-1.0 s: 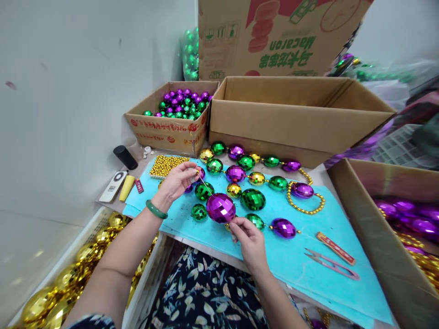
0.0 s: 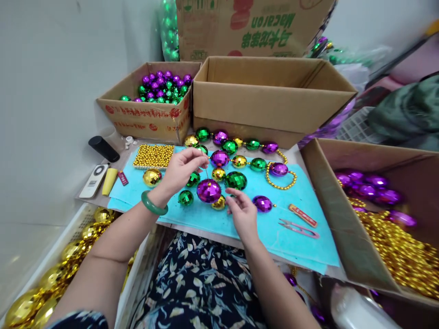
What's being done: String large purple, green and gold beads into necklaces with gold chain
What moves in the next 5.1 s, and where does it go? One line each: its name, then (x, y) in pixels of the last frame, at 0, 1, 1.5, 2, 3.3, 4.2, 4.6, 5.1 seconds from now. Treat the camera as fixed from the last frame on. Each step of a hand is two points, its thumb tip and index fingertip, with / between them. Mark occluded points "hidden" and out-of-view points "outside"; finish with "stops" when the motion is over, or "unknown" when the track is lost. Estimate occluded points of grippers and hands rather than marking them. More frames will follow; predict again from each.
large purple faceted bead: (209, 191) (220, 191) (224, 191) stops
large green faceted bead: (193, 179) (193, 179) (193, 179) (194, 179) (191, 162) (181, 167) (178, 168) (202, 184)
long beading needle: (206, 171) (188, 147) (205, 174) (221, 200) (232, 199) (220, 205) (213, 200) (219, 203)
left hand: (208, 158)/(207, 161) (218, 197)/(220, 188) (230, 198)/(225, 183) (196, 181)/(200, 174) (193, 159)/(192, 154) (168, 163)/(183, 161) (166, 166)/(179, 162) (198, 192)/(191, 176)
right hand: (226, 195)/(227, 190) (214, 193)/(212, 192) (207, 237)/(204, 240) (246, 212)/(244, 213) (243, 212)/(241, 212) (232, 216)/(230, 218) (231, 217)/(228, 219) (226, 214)/(225, 214)

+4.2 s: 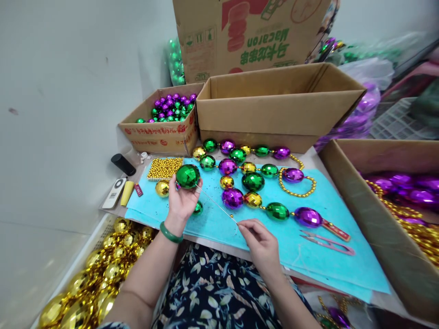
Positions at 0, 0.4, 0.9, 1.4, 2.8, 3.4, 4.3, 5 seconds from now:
large green faceted bead: (188, 177) (186, 179) (206, 193) (206, 195) (180, 179) (181, 185) (187, 188) (185, 185)
long beading needle: (226, 213) (220, 208) (226, 212) (227, 213) hidden (235, 207) (212, 211) (217, 213)
left hand: (175, 174)/(189, 171) (173, 177)/(185, 172) (201, 198)/(196, 184) (198, 198)/(196, 186) (170, 180)/(183, 177) (167, 179)/(182, 177) (182, 188)/(178, 182) (184, 186)/(178, 181)
right hand: (239, 225)/(237, 227) (238, 226)/(235, 228) (234, 223)/(233, 223) (234, 224)/(233, 225) (235, 225)/(236, 226) (251, 227)/(250, 227) (236, 233)/(233, 236) (241, 232)/(238, 237)

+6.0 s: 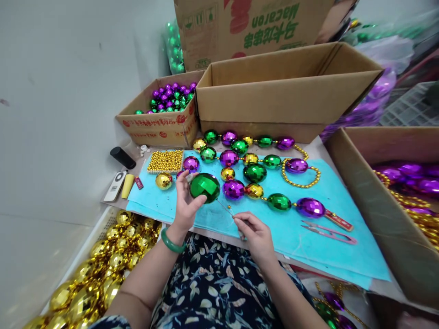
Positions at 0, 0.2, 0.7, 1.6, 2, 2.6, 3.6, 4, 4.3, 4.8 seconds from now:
large green faceted bead: (204, 188) (205, 188) (208, 196) (213, 203) (206, 196) (216, 196) (209, 184) (208, 181) (202, 181) (202, 181)
long beading needle: (225, 208) (224, 208) (231, 215) (206, 185) (216, 176) (235, 157) (268, 152) (267, 162) (267, 168) (266, 178)
left hand: (205, 196)/(189, 172) (204, 196)/(190, 172) (218, 217)/(204, 182) (210, 190)/(214, 191) (221, 192)/(227, 195) (232, 213)/(232, 189) (208, 198)/(218, 181) (209, 191)/(218, 176) (205, 183)/(206, 165) (178, 163)/(175, 162)
right hand: (233, 217)/(233, 219) (233, 217)/(232, 220) (235, 219)/(234, 219) (228, 214)/(230, 219) (227, 202)/(222, 194) (230, 182)/(230, 184) (254, 195)/(253, 196) (335, 237)/(326, 247) (286, 217)/(282, 216) (267, 218)/(265, 217)

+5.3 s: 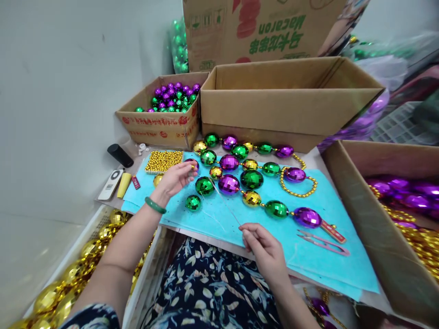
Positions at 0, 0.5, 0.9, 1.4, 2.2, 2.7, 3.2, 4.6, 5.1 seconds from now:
large gold faceted bead: (158, 181) (158, 181) (158, 181) (163, 181) (180, 185) (184, 189) (203, 202) (208, 212) (225, 219)
long beading needle: (228, 207) (216, 204) (216, 206) (224, 202) (210, 214) (211, 215) (222, 218) (227, 224) (225, 197)
small gold bead: (193, 167) (197, 179) (233, 230) (236, 223) (224, 228) (225, 229) (229, 227) (231, 228) hidden
left hand: (191, 166)/(197, 163) (196, 179)/(200, 174) (199, 183)/(200, 172) (170, 185)/(164, 171) (188, 195)/(181, 175) (187, 199)/(193, 185) (201, 222)/(179, 177) (214, 228)/(205, 194) (222, 198)/(232, 201)
right hand: (244, 229)/(239, 231) (235, 229)/(231, 232) (234, 229)/(231, 233) (238, 224)/(236, 228) (228, 232)/(224, 234) (229, 234)/(226, 236) (232, 227)/(229, 228) (233, 229)/(232, 231) (240, 221)/(241, 212)

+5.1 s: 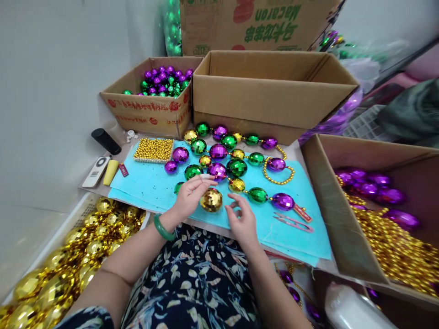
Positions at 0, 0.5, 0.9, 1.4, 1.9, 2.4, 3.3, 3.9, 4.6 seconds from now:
large gold faceted bead: (211, 199) (220, 207) (217, 194) (202, 189) stops
long beading needle: (212, 181) (230, 171) (240, 172) (252, 173) (234, 177) (212, 187) (206, 188) (206, 189) (218, 189)
small gold bead: hidden hidden hidden hidden hidden (175, 153) (188, 166) (189, 168) (215, 184)
left hand: (210, 182)/(218, 185) (236, 206)/(237, 177) (216, 206)/(229, 199) (166, 149)/(165, 146) (160, 156)/(164, 155) (173, 151)/(175, 150) (188, 166)/(188, 163) (189, 167)/(192, 164) (201, 167)/(203, 160)
right hand: (225, 204)/(226, 196) (235, 195)/(230, 192) (291, 202)/(287, 201) (252, 202)/(250, 197) (242, 206)/(241, 205) (226, 208)/(224, 209) (220, 208)/(219, 210) (223, 209)/(220, 212) (228, 206)/(226, 208)

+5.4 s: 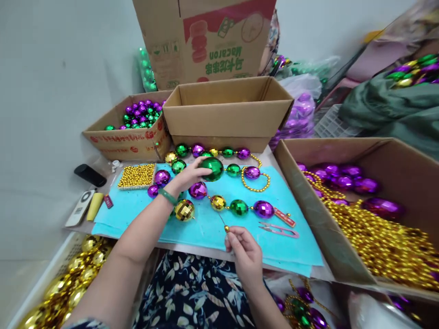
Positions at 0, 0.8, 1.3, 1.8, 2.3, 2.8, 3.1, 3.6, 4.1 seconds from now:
large green faceted bead: (211, 169) (155, 196) (153, 194) (155, 194) (175, 210) (178, 212) (185, 219) (199, 220) (210, 229)
long beading needle: (221, 217) (190, 222) (190, 219) (191, 219) (198, 223) (201, 225) (202, 220) (203, 210) (217, 191)
small gold bead: (227, 228) (205, 235) (206, 232) (206, 231) (204, 228) (207, 230) (206, 230) hidden hidden
left hand: (212, 172)/(213, 161) (142, 201)/(156, 180) (140, 200)/(151, 181) (143, 200)/(154, 182) (171, 229)/(172, 193) (174, 229)/(175, 194) (183, 242)/(185, 200) (197, 203)/(206, 202) (222, 226)/(217, 197)
right hand: (229, 231)/(226, 233) (210, 239)/(207, 241) (210, 235)/(207, 237) (211, 234)/(209, 237) (206, 230)/(206, 232) (209, 231)/(209, 233) (206, 231)/(208, 234) (215, 223)/(216, 214) (219, 214)/(217, 212)

